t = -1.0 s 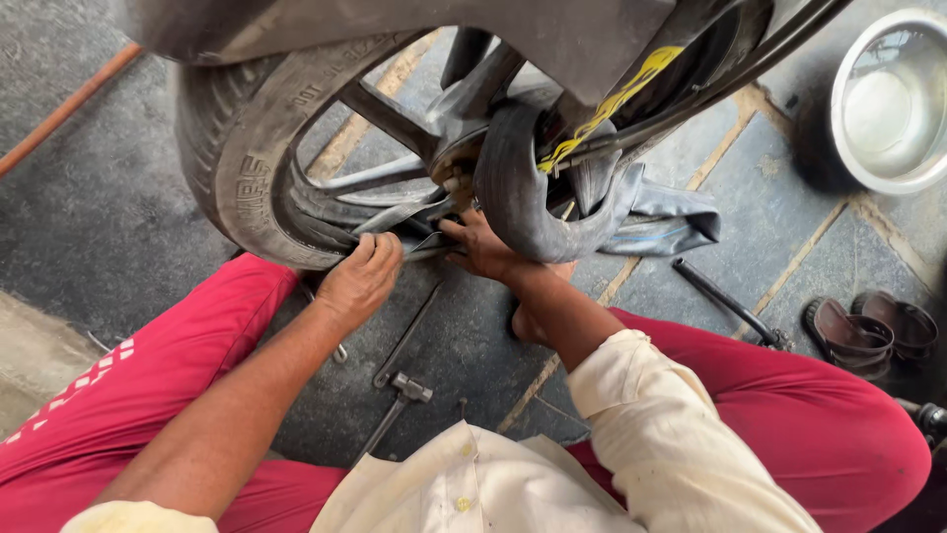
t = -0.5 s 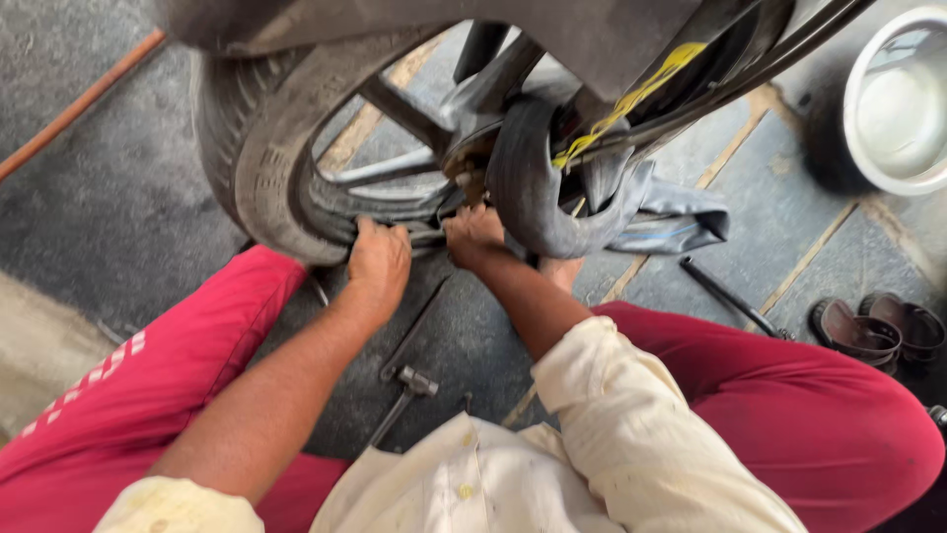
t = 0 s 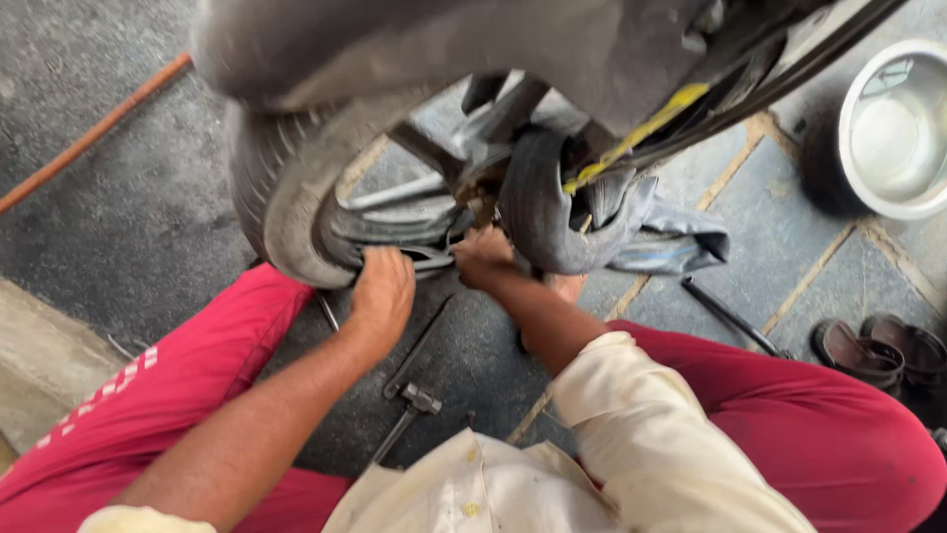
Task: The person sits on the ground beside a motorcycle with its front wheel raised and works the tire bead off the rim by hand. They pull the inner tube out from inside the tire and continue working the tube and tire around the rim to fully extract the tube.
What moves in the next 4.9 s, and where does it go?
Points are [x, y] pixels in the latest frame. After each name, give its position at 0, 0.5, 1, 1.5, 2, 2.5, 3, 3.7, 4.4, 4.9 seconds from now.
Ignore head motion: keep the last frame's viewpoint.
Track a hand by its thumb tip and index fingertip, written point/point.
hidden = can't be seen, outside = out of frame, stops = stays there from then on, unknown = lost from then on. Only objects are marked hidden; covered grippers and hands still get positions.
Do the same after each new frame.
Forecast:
motorcycle front wheel with black tire: [299, 215] [295, 207] [297, 205] [289, 203] [292, 198] [284, 190] [276, 194] [259, 203] [263, 197] [275, 230]
gray rubber inner tube: [547, 246] [549, 245] [546, 247] [545, 247] [541, 245] [535, 244] [537, 243] [531, 248] [527, 254] [532, 259]
left hand: [396, 284]/[391, 265] [386, 273]/[383, 253] [372, 277]/[370, 259] [345, 270]/[347, 239] [363, 270]/[356, 251] [367, 264]/[366, 244] [385, 268]/[394, 236] [396, 269]/[393, 254] [403, 271]/[405, 249] [407, 274]/[403, 271]
right hand: [462, 273]/[455, 250] [421, 283]/[407, 250] [402, 292]/[398, 248] [365, 285]/[360, 254] [463, 264]/[467, 253] [382, 283]/[381, 271] [434, 290]/[422, 256] [473, 225]/[467, 203] [463, 268]/[442, 241] [457, 284]/[453, 266]

